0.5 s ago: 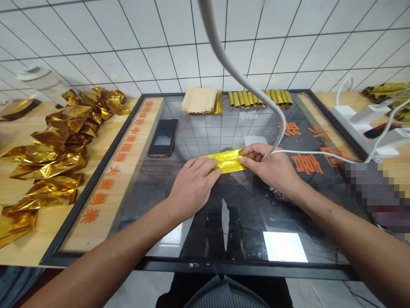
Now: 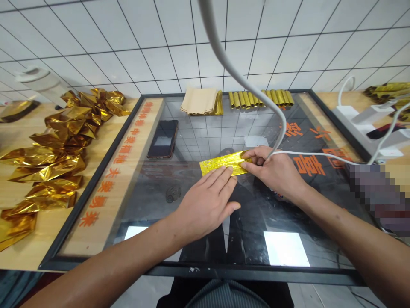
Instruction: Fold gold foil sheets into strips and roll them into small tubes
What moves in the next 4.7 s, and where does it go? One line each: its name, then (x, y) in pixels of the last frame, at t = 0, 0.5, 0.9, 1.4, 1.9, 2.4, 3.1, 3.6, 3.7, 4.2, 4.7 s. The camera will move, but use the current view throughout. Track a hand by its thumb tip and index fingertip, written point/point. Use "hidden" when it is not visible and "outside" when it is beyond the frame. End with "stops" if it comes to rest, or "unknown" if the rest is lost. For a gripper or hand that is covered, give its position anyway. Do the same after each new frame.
gold foil sheet: (224, 165) (225, 168) (226, 169) (227, 169) (228, 170) (229, 170) (232, 170) (231, 170) (230, 171) (233, 172) (236, 146)
left hand: (241, 204)/(235, 178) (240, 210)/(239, 185) (243, 219)/(243, 191) (242, 218)/(243, 191) (243, 218)/(243, 192) (243, 219)/(244, 192) (249, 217)/(248, 193) (257, 213)/(258, 189) (256, 214)/(257, 190) (252, 217)/(260, 201) (233, 162)/(223, 162)
right hand: (245, 162)/(243, 158) (246, 166)/(245, 162) (249, 166)/(247, 164) (251, 167)/(248, 166) (254, 166)/(249, 164) (253, 165)/(250, 160) (255, 160)/(252, 160) (254, 159)/(252, 156) (254, 158)/(251, 155) (246, 167)/(250, 169) (243, 157)/(252, 156)

